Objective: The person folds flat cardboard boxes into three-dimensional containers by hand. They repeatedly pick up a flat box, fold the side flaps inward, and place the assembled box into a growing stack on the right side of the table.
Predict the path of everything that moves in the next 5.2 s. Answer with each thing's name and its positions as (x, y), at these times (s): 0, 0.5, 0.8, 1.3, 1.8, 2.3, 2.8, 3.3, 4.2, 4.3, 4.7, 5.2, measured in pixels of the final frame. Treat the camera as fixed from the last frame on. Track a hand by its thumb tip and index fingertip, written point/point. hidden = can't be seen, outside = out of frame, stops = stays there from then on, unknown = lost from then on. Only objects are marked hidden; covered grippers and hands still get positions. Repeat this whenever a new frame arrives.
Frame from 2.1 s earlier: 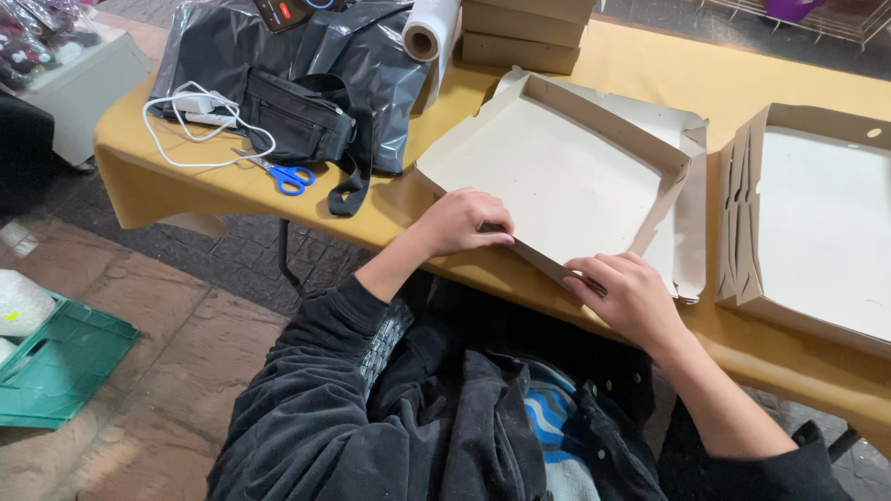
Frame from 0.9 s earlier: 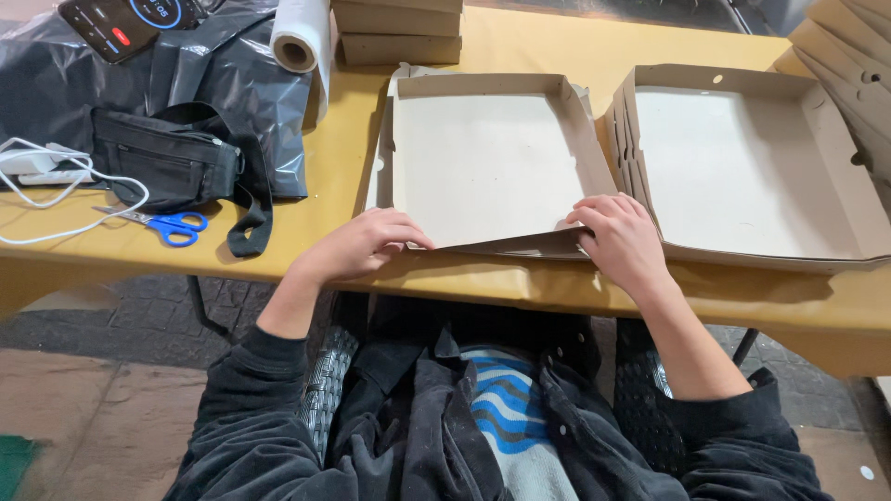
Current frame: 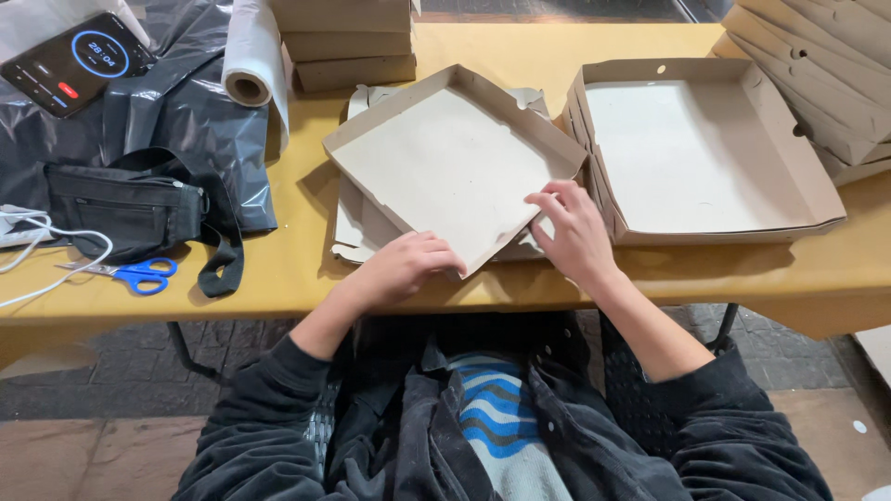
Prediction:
brown cardboard box tray: (455, 167) (454, 160) (453, 160) (450, 159) (452, 158) (460, 158) (465, 139) (477, 126) (459, 161) (460, 166) stops
left hand: (449, 269)/(458, 273) (457, 259)/(466, 251) (448, 265)/(468, 258) (441, 262)/(471, 235) (446, 260)/(471, 236) (437, 241)/(433, 226) (379, 198)/(379, 207) (389, 194)/(387, 202) (396, 229)/(380, 247) (402, 247)/(391, 259) (392, 274)/(409, 247) (417, 269)/(424, 259)
right hand: (535, 224)/(529, 200) (476, 278)/(467, 271) (475, 277)/(465, 270) (468, 265)/(457, 259) (457, 273)/(462, 251) (494, 266)/(487, 251) (546, 229)/(518, 223) (535, 207)/(522, 203) (537, 228)/(533, 227) (543, 232)/(536, 230) (542, 238)/(533, 229) (533, 232)/(521, 207)

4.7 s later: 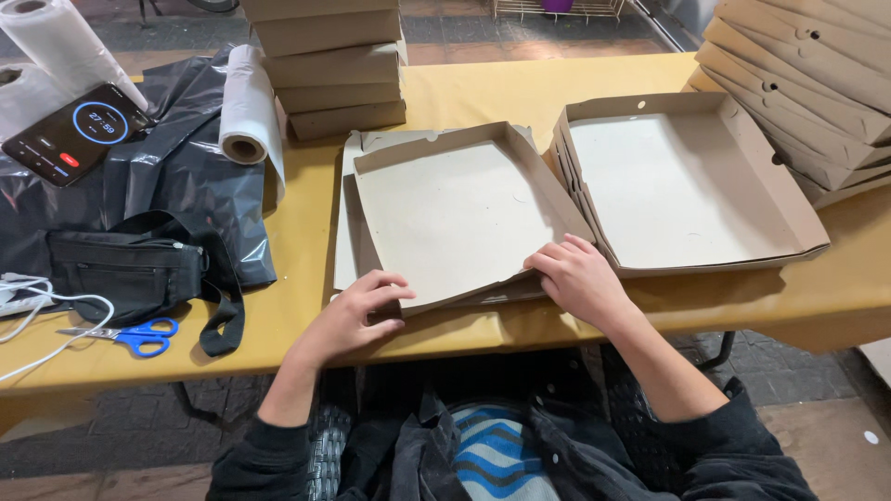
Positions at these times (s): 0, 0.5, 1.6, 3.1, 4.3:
brown cardboard box tray: (462, 218) (458, 217) (418, 213) (677, 163) (694, 164)
left hand: (400, 324)/(415, 297) (424, 316)/(430, 306) (391, 330)/(361, 306) (611, 258)/(604, 244) (623, 250)/(616, 240)
right hand: (544, 277)/(535, 268) (534, 271)/(521, 249) (552, 249)/(555, 236) (804, 234)/(801, 218) (803, 248)/(799, 237)

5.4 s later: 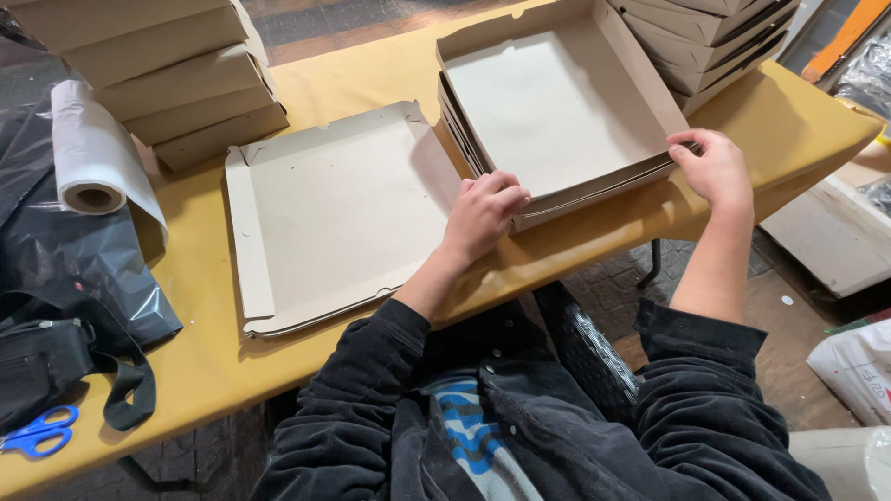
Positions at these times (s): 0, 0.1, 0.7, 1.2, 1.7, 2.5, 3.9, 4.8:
left hand: (527, 199)/(525, 201) (534, 207)/(529, 206) (523, 226)/(531, 199) (423, 279)/(420, 250) (381, 294)/(378, 289) (371, 282)/(367, 278) (366, 297)/(363, 283) (405, 274)/(415, 254)
right hand: (677, 148)/(668, 146) (674, 149)/(666, 147) (663, 142)/(668, 140) (567, 140)/(569, 132) (451, 238)/(443, 222) (435, 248)/(429, 220) (439, 243)/(435, 224) (443, 221)/(439, 208)

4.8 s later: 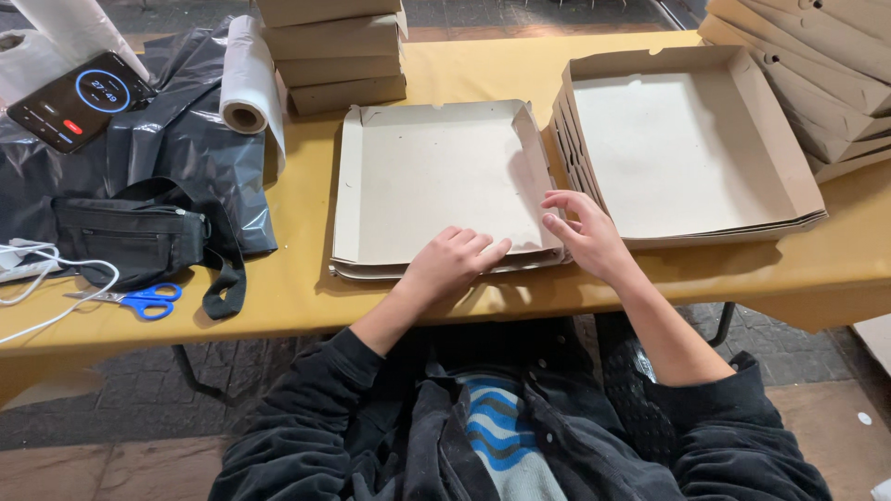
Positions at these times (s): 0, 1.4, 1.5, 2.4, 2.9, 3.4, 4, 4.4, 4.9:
left hand: (490, 259)/(506, 243) (494, 230)/(495, 223) (495, 232)/(496, 226) (491, 235)/(489, 231) (490, 242)/(486, 239) (386, 272)/(382, 262) (362, 261)/(371, 263) (400, 274)/(408, 275) (448, 284)/(463, 266)
right hand: (545, 218)/(542, 206) (528, 225)/(515, 208) (523, 232)/(509, 214) (524, 231)/(524, 227) (530, 236)/(523, 227) (544, 228)/(538, 224) (553, 226)/(550, 223) (545, 231)/(543, 218) (490, 275)/(482, 255)

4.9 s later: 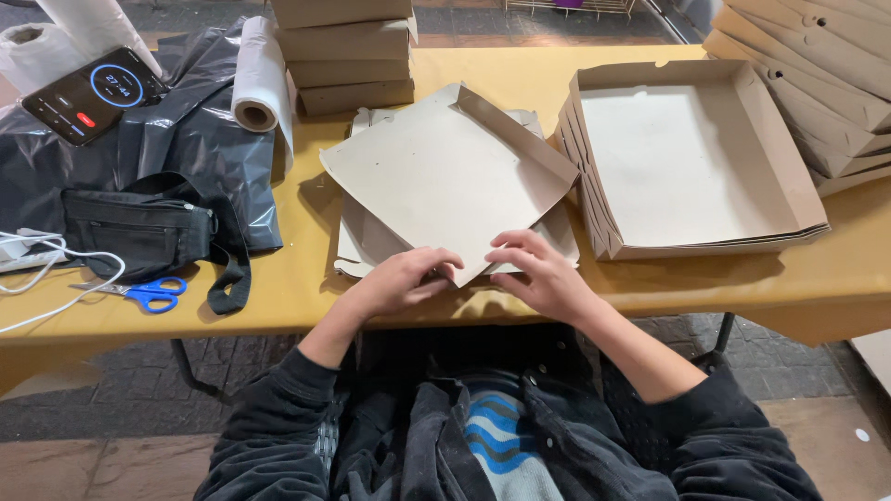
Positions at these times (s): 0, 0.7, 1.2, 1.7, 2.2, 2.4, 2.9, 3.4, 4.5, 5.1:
brown cardboard box tray: (451, 181) (451, 178) (449, 176) (450, 188) (463, 195) (469, 195) (463, 201) (466, 197) (460, 203) (431, 194)
left hand: (449, 284)/(465, 267) (453, 293)/(472, 250) (454, 290)/(464, 257) (379, 252)/(383, 244) (360, 259)/(371, 260) (385, 278)/(387, 276) (414, 304)/(440, 291) (425, 302)/(439, 281) (386, 272)/(387, 261) (453, 282)/(444, 273)
right hand: (492, 276)/(485, 256) (453, 287)/(451, 278) (450, 287)/(458, 267) (473, 291)/(474, 282) (556, 274)/(549, 264) (565, 256)/(557, 245) (508, 272)/(505, 248) (471, 282)/(469, 269) (509, 274)/(501, 269) (487, 295)/(485, 280)

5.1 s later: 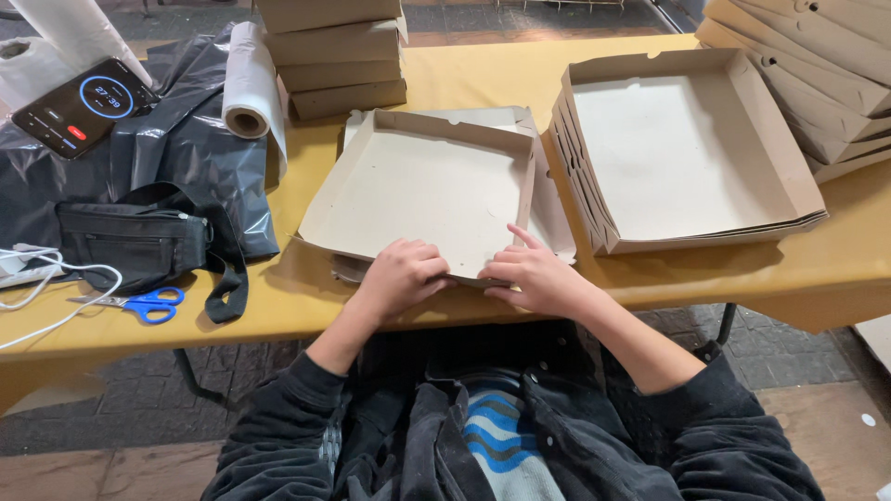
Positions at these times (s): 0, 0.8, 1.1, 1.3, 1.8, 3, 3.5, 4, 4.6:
brown cardboard box tray: (425, 195) (466, 187) (456, 189) (451, 195) (438, 175) (432, 169) (435, 169) (436, 170) (427, 167)
left hand: (450, 282)/(441, 274) (368, 269)/(370, 266) (398, 286)/(397, 284) (428, 300)/(426, 299) (467, 281)/(466, 273) (460, 265)/(454, 259) (455, 263)/(465, 257) (470, 283)/(451, 259) (422, 255)/(392, 239)
right hand: (484, 295)/(483, 280) (558, 243)/(553, 237) (552, 230)/(554, 223) (536, 234)/(541, 224) (498, 262)/(492, 238) (469, 276)/(463, 268) (468, 270)/(463, 262) (467, 267)/(471, 251) (522, 222)/(522, 186)

